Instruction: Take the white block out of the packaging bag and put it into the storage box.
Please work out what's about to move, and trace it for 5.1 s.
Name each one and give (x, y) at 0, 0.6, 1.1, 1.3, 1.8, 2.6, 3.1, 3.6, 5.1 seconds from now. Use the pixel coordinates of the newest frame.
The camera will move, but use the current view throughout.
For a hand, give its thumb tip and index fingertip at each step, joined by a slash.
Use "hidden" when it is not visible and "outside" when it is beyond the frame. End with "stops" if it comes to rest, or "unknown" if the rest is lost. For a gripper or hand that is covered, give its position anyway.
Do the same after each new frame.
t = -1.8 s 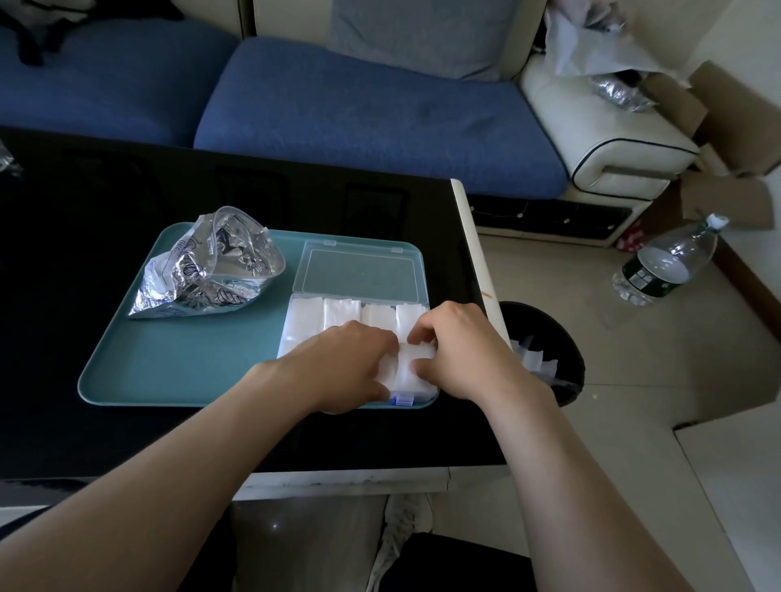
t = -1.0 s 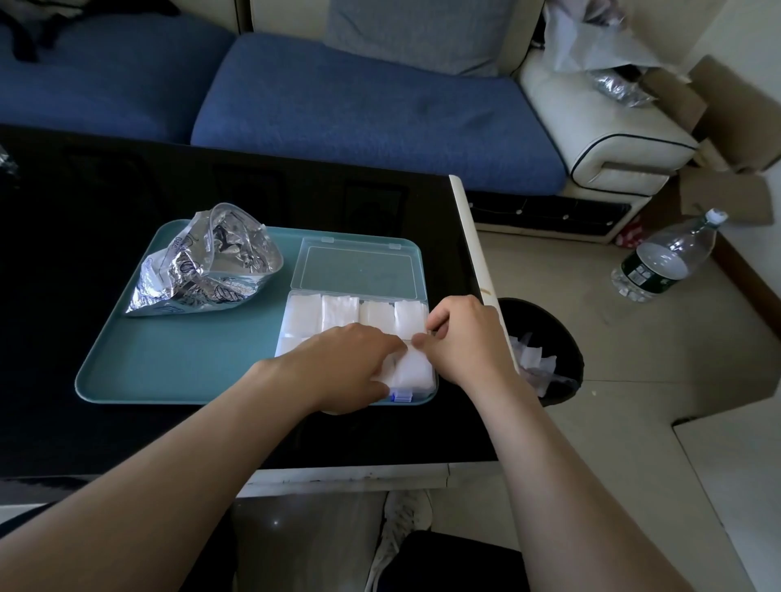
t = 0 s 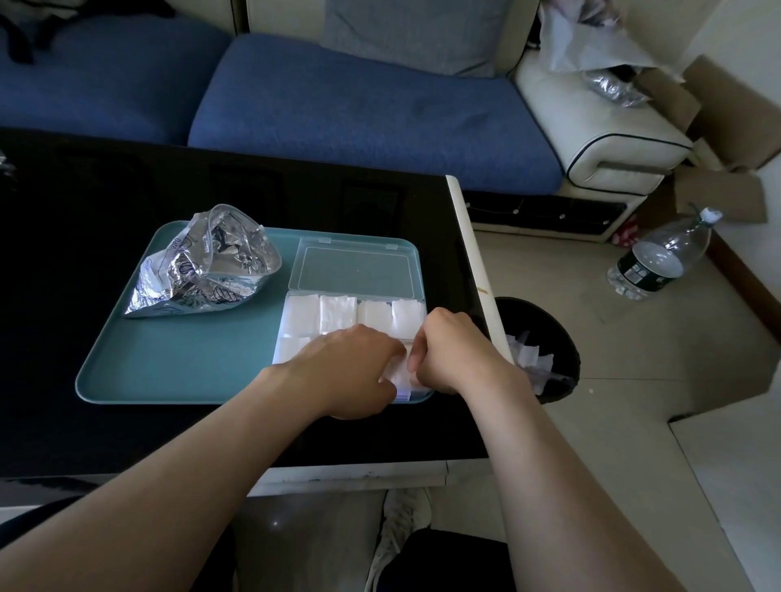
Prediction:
silver foil packaging bag: (206, 265) (206, 265) (226, 264) (222, 267) (215, 262) (208, 272) (207, 271) (219, 276) (194, 258)
stack of white square pads: hidden hidden hidden hidden hidden hidden (244, 276) (255, 255) (334, 236)
left hand: (383, 379)/(407, 358) (224, 282)/(240, 251) (184, 281)/(202, 261) (188, 287)/(183, 242) (187, 268)/(187, 274) (187, 266)/(198, 272) (212, 243)/(195, 262) (213, 279)/(189, 260) (314, 226)/(327, 228)
right hand: (425, 364)/(419, 355) (349, 300)/(338, 297) (274, 273)/(255, 265) (249, 303)/(230, 291) (233, 317)/(234, 271) (238, 281)/(241, 288) (263, 254)/(251, 257) (282, 243)/(275, 244) (401, 220)/(409, 195)

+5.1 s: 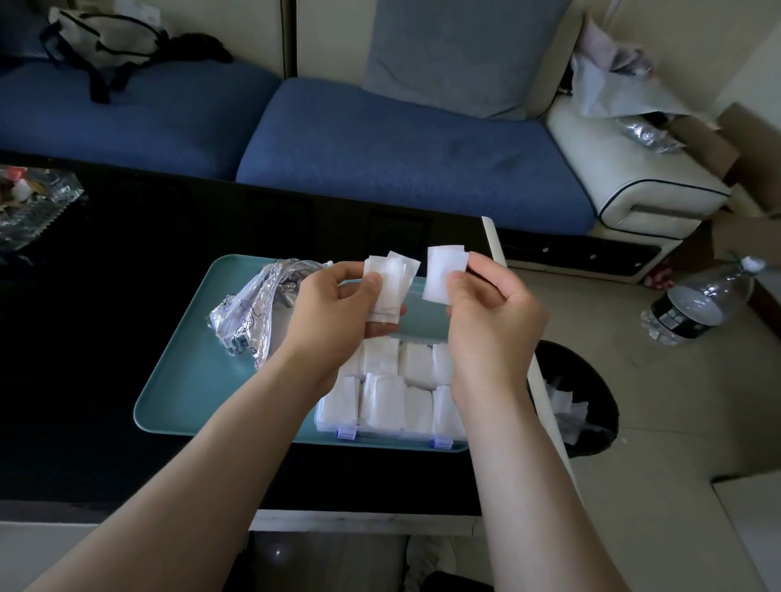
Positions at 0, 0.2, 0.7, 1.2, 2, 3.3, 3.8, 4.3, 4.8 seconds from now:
stack of white square pads: (390, 286) (391, 289) (405, 283) (395, 289) (381, 298) (373, 301) (400, 330) (423, 335) (428, 320)
left hand: (372, 274)/(383, 276) (366, 284)/(381, 278) (383, 288)/(404, 279) (381, 284)/(393, 281) (367, 291)/(386, 295) (375, 310)/(403, 312) (387, 326)/(398, 339) (398, 343)/(394, 319) (397, 343)/(399, 341)
right hand: (457, 274)/(467, 252) (456, 270)/(463, 254) (412, 281)/(429, 269) (430, 274)/(429, 265) (407, 290)/(419, 258) (398, 295)/(380, 297) (378, 355)/(388, 298) (428, 329)/(421, 305) (447, 318)/(438, 294)

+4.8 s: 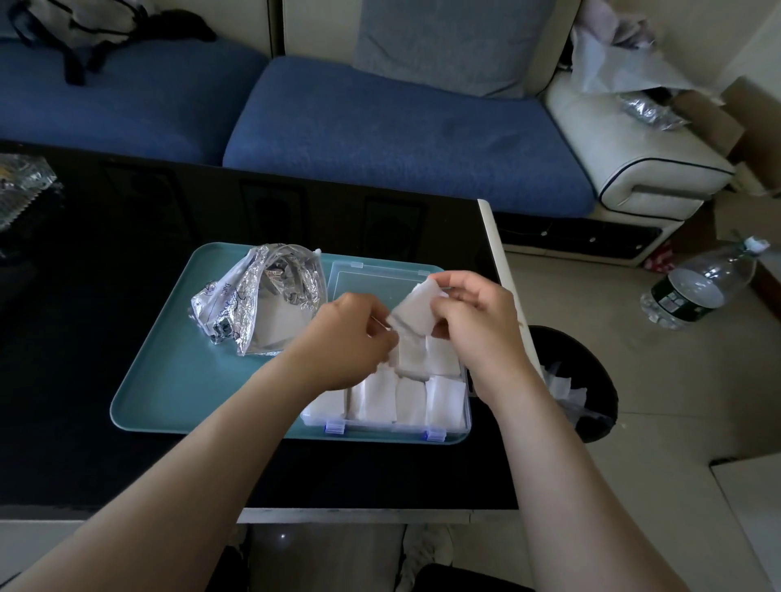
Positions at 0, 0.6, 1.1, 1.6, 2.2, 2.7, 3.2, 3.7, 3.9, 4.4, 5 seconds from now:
silver foil packaging bag: (260, 298) (260, 298) (260, 298) (260, 298) (260, 298) (260, 298) (260, 298) (253, 282) (252, 281) (241, 282) (233, 293)
stack of white square pads: (419, 308) (420, 298) (405, 305) (428, 334) (406, 352) stops
stack of white square pads: hidden hidden hidden hidden hidden hidden hidden hidden hidden (326, 277) (363, 268)
left hand: (386, 332)/(389, 331) (375, 319)/(392, 322) (406, 317)/(408, 320) (402, 391)/(391, 347) (384, 384)/(383, 358) (379, 365)/(381, 359) (272, 321)/(296, 284) (254, 320)/(270, 288) (257, 320)/(268, 286) (266, 298)/(267, 280) (339, 259)/(363, 261)
right hand: (439, 306)/(428, 280) (451, 298)/(452, 269) (424, 300)/(421, 281) (443, 324)/(427, 301) (415, 340)/(408, 340) (403, 351)/(406, 333) (350, 307)/(338, 296) (288, 332)/(278, 319) (288, 337)/(283, 347) (347, 276)/(338, 260) (383, 267)/(380, 238)

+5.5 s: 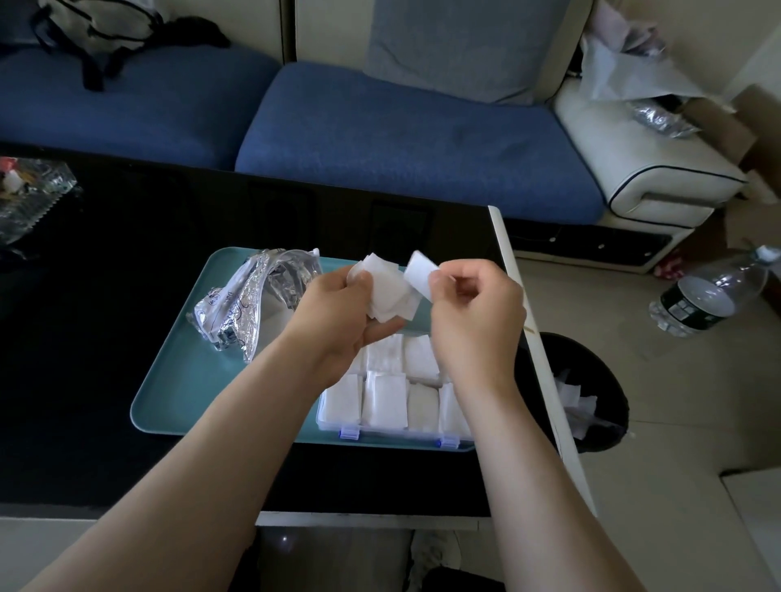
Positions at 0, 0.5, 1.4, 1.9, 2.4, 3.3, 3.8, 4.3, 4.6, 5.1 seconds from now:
stack of white square pads: (390, 287) (390, 287) (391, 283) (387, 288) (383, 287) (386, 279) (390, 286) (390, 299) (398, 306) (400, 296)
left hand: (364, 279)/(383, 277) (379, 319)/(405, 290) (363, 312)/(390, 284) (372, 295)/(386, 275) (367, 310)/(394, 287) (381, 269)/(400, 293) (381, 292)/(391, 276) (388, 305)/(378, 274) (397, 304)/(394, 284) (378, 298)/(393, 289)
right hand: (443, 273)/(443, 264) (411, 280)/(414, 272) (415, 285)/(413, 269) (408, 286)/(413, 267) (400, 291)/(397, 272) (397, 287)/(400, 284) (424, 279)/(412, 272) (413, 278)/(408, 257) (422, 272)/(415, 263) (428, 278)/(424, 266)

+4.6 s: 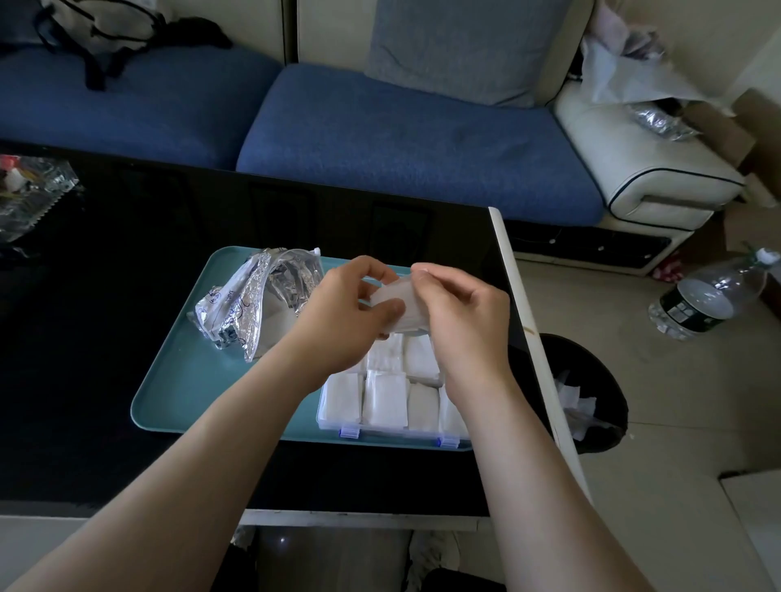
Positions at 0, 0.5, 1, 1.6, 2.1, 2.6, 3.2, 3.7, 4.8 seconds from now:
stack of white square pads: (399, 305) (401, 295) (401, 298) (377, 283) (398, 280) (397, 286) (398, 302) (415, 335) (418, 400)
left hand: (398, 303)/(395, 283) (378, 297)/(394, 288) (388, 298)/(391, 290) (361, 287)/(365, 280) (383, 275)/(390, 283) (378, 314)/(380, 279) (387, 303)/(392, 290) (389, 335)/(399, 319) (387, 426)/(400, 387)
right hand: (423, 272)/(416, 262) (429, 277)/(425, 265) (438, 275)/(427, 266) (457, 276)/(443, 267) (409, 287)/(413, 275) (436, 280)/(455, 240) (404, 300)/(399, 263) (423, 333)/(418, 301) (427, 386)/(419, 384)

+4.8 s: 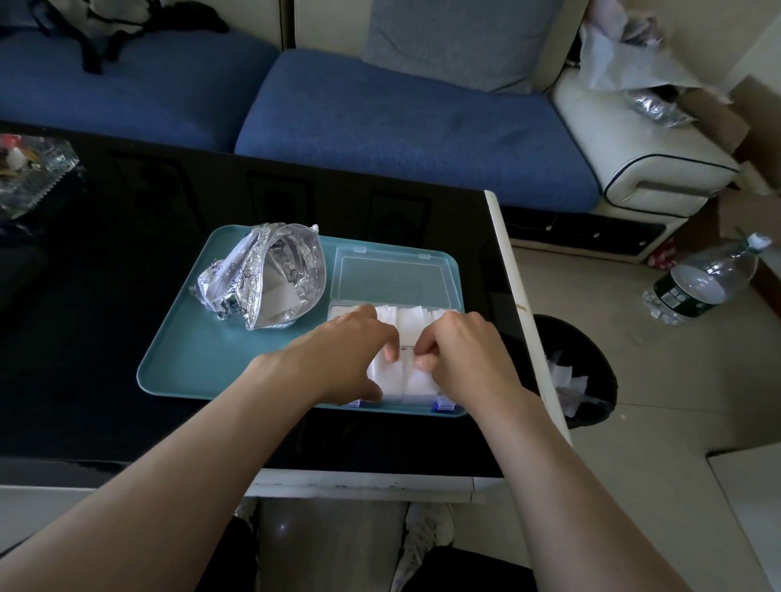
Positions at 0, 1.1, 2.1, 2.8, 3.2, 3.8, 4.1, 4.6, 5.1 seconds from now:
silver foil packaging bag: (264, 276) (273, 267) (312, 248) (305, 258) (298, 261) (273, 294) (265, 306) (267, 314) (266, 315)
stack of white square pads: hidden hidden (329, 276) (337, 280) (333, 257) (285, 274) (284, 284) (283, 290) (281, 280)
left hand: (382, 390)/(395, 355) (260, 311)/(280, 256) (306, 273)/(297, 223) (285, 263)/(288, 221) (296, 279)/(272, 228) (278, 298)/(260, 275) (260, 291)/(262, 246) (242, 301)/(265, 267) (231, 280)/(241, 269)
right hand: (422, 355)/(414, 354) (307, 312)/(275, 274) (317, 294)/(320, 257) (336, 273)/(337, 265) (343, 254)/(345, 239) (299, 276)/(295, 265) (286, 288)/(270, 287) (314, 300)/(286, 264) (287, 296)/(285, 273)

